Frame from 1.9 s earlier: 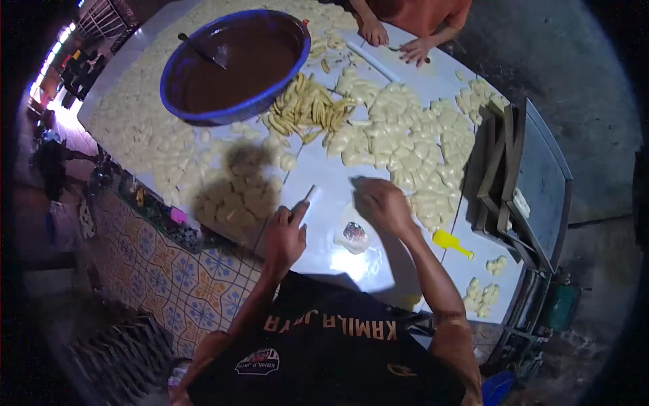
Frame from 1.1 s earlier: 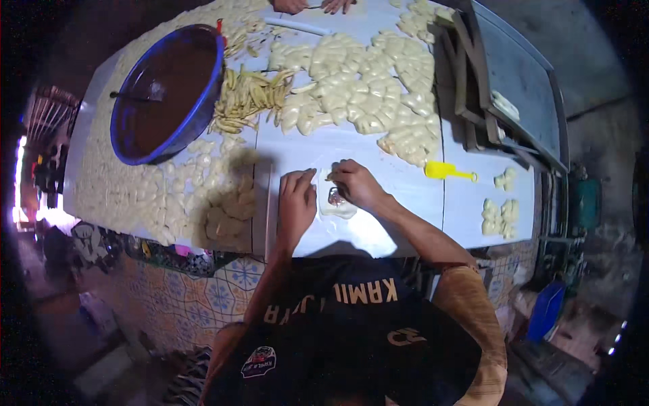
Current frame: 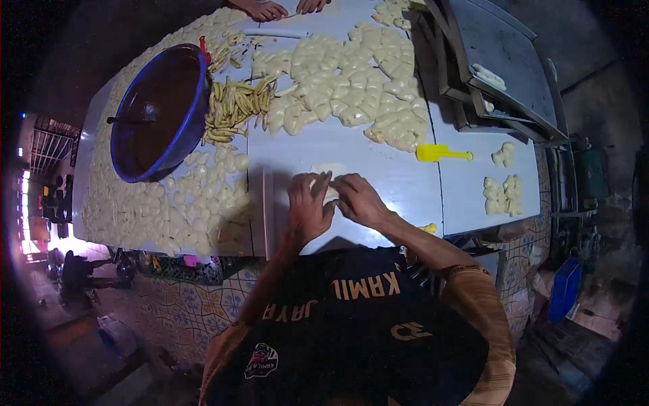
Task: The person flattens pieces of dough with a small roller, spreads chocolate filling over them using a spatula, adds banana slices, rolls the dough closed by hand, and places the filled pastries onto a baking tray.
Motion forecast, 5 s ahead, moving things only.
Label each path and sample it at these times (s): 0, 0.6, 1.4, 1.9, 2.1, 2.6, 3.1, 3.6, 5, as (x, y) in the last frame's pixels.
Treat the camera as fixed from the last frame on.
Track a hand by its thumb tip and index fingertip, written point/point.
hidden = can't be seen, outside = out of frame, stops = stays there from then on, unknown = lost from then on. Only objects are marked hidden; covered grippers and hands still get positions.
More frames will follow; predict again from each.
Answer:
dough piece for a filled roll: (330, 188) (323, 169) (334, 175) (333, 232) stops
small clump of dough balls: (493, 196) (493, 196) (493, 196) (493, 196) (493, 196) (493, 196) (493, 196) hidden (472, 188)
left hand: (325, 197)/(328, 176) (304, 138)/(285, 120) (315, 177)/(314, 154) (297, 230)/(299, 212) (290, 231)/(281, 213) (294, 225)/(287, 212) unknown
right hand: (343, 196)/(335, 182) (329, 140)/(343, 116) (341, 179)/(340, 152) (402, 252)/(408, 231) (380, 242)/(381, 218) (326, 168)/(330, 137) (445, 165)/(443, 159) (487, 170)/(495, 168) (461, 175)/(470, 165)

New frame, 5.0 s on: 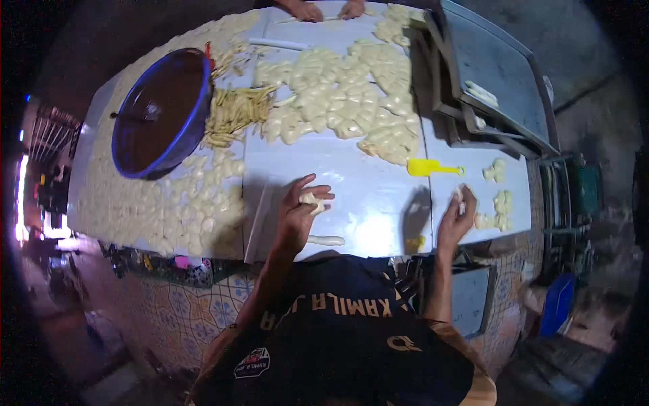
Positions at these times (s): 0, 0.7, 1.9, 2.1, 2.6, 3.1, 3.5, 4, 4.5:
white rolling pin: (258, 218) (258, 218) (317, 201) (318, 215) (308, 162) (281, 166) (260, 240) (271, 236) (260, 238)
yellow spatula: (432, 167) (432, 167) (432, 167) (432, 167) (432, 167) (428, 164) (210, 121) (183, 110) (155, 111)
dough piece for a filled roll: (311, 202) (320, 197) stops
left hand: (313, 198)/(317, 174) (295, 198)/(288, 184) (296, 210)/(301, 196) (302, 223)/(301, 207) (296, 124)/(279, 106) (290, 162)/(283, 132) (278, 232)/(269, 214) (298, 237)/(287, 219) (285, 234)/(277, 218)
right hand: (451, 191)/(461, 181) (325, 201)/(328, 181) (347, 203)/(345, 190) (348, 220)/(347, 206) (342, 138)/(341, 122) (427, 164)/(431, 161) (233, 115)/(236, 116) (192, 116)/(194, 116) (186, 109)/(187, 110)

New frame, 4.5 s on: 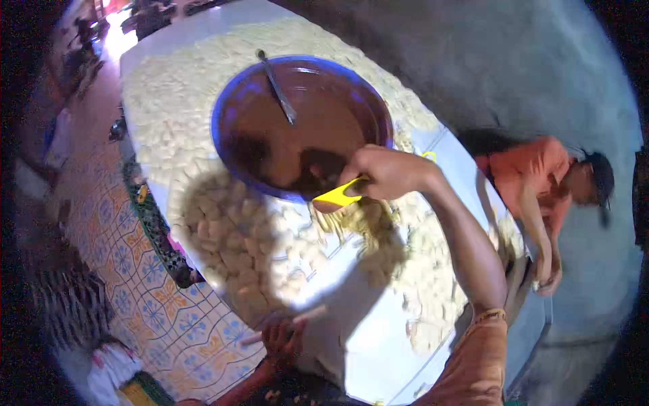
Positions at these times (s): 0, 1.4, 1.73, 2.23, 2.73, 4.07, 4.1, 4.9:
white rolling pin: (284, 325) (285, 318) (285, 321) (285, 318) (285, 321) (305, 306) stops
yellow spatula: (355, 190) (422, 362) stops
banana slice: hidden hidden hidden hidden (327, 220) (355, 329) (355, 329) hidden
left hand: (298, 328)/(305, 314) (300, 322)/(306, 305) (301, 325)/(305, 309) (299, 325)/(300, 308) (302, 328)/(304, 311) (346, 333)/(349, 329) (347, 330)/(349, 327) (348, 326)/(358, 310)
right hand: (354, 190)/(350, 186) (370, 296)/(370, 290) (329, 229)/(332, 222) (325, 233)/(326, 219) (324, 219)/(327, 215) (357, 340)/(358, 337) (358, 338)/(360, 335) (361, 338)/(373, 327)

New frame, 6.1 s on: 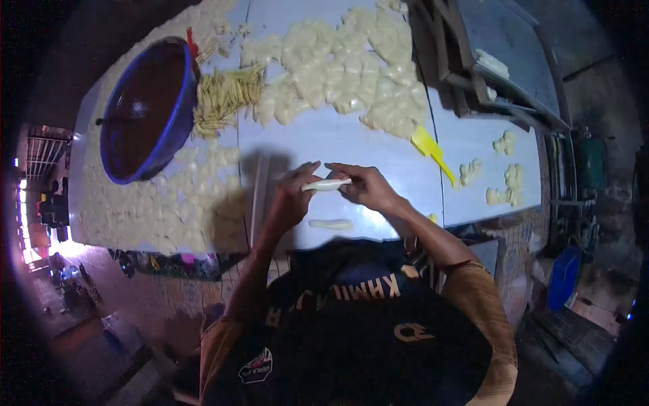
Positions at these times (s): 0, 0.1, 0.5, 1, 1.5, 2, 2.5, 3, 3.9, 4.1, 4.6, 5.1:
yellow spatula: (433, 151) (433, 151) (433, 151) (433, 151) (433, 151) (433, 151) (433, 151) (433, 151) (433, 151) (434, 152) (394, 172) (418, 166)
dough piece for a filled roll: (331, 223) (331, 223) (330, 222) (411, 142) (499, 51) (479, 41) stops
dough piece for a filled roll: (326, 184) (335, 218) (331, 216) (415, 138) (509, 46) (482, 34) stops
dough piece for a filled roll: hidden hidden hidden hidden hidden hidden hidden hidden (467, 175) (466, 180) (450, 170) (307, 187)
left hand: (313, 187)/(315, 160) (318, 226)/(326, 206) (317, 226)/(320, 204) (291, 212)/(285, 196) unknown
right hand: (343, 186)/(332, 166) (357, 220)/(337, 202) (343, 225)/(338, 208) (314, 207)/(308, 191) (497, 46)/(495, 28) (480, 37)/(478, 15) (405, 229)/(426, 209) (292, 201)/(290, 171) (464, 177)/(468, 163) (466, 176)/(471, 169) (444, 174)/(450, 155) (397, 186)/(400, 174)

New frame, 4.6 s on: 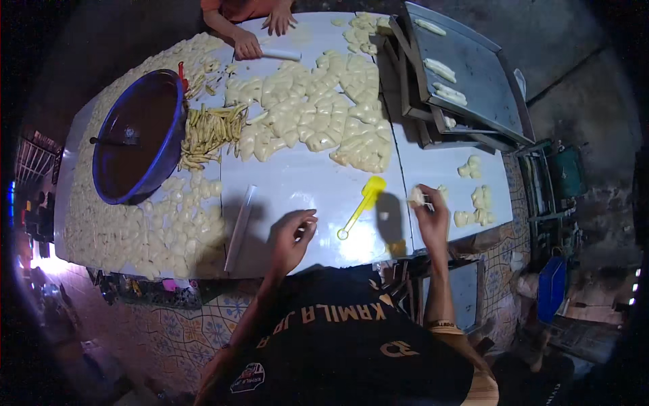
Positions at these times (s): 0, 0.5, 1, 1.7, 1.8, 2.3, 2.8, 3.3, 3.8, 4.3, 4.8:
white rolling pin: (240, 227) (240, 227) (240, 227) (239, 227) (238, 226) (297, 243) (288, 190) (274, 180) (246, 253) (250, 253) (245, 256)
yellow spatula: (364, 202) (388, 196) (408, 190) (408, 190) (408, 190) (408, 190) (408, 190) (406, 190) (183, 127) (161, 146) (189, 154)
dough piece for a filled roll: (417, 197) (285, 215) (298, 213) stops
left hand: (316, 225)/(317, 206) (278, 213)/(283, 204) (293, 220)/(282, 209) (256, 236)/(241, 220) (244, 238)/(234, 222) (282, 250)/(288, 234) (281, 150)/(268, 129) (285, 174)/(281, 148) (262, 244)/(250, 225) (271, 247)/(255, 226) (262, 249)/(250, 230)
right hand: (412, 201)/(417, 183) (369, 216)/(372, 205) (305, 207)/(302, 200) (324, 227)/(318, 209) (323, 223)/(317, 206) (331, 248)/(325, 231) (316, 174)/(315, 161) (403, 189)/(409, 182) (202, 126)/(200, 113) (169, 151)/(171, 147) (221, 145)/(205, 159)

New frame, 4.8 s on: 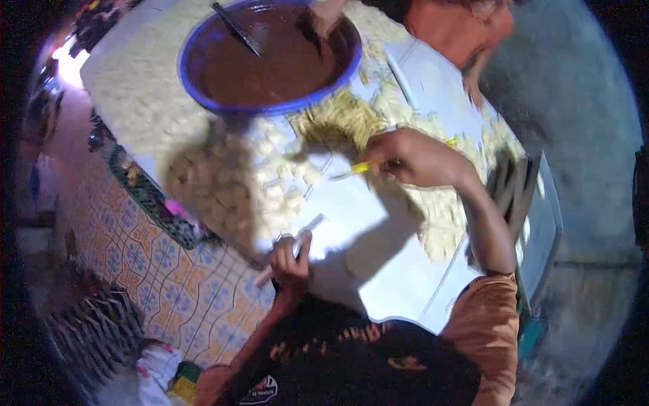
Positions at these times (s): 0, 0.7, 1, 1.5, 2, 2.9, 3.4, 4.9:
white rolling pin: (289, 251) (295, 247) (294, 247) (295, 249) (293, 248) (294, 246) (314, 229) (314, 229)
yellow spatula: (373, 164) (379, 278) (436, 292) (448, 290) stops
banana slice: hidden hidden hidden hidden (332, 140) (351, 173) (367, 239) hidden
left hand: (302, 251)/(308, 230) (300, 245)/(311, 225) (305, 248)/(313, 226) (305, 248)/(313, 228) (305, 249)/(308, 230) (301, 244)/(312, 227) (343, 239)/(356, 230) (353, 243)/(357, 238)
right hand: (382, 167)/(356, 163) (373, 294)/(378, 275) (438, 286)/(443, 279) (332, 145)/(335, 140) (329, 139)/(329, 133) (369, 180)/(357, 166) (368, 245)/(375, 225) (371, 253)/(375, 246)

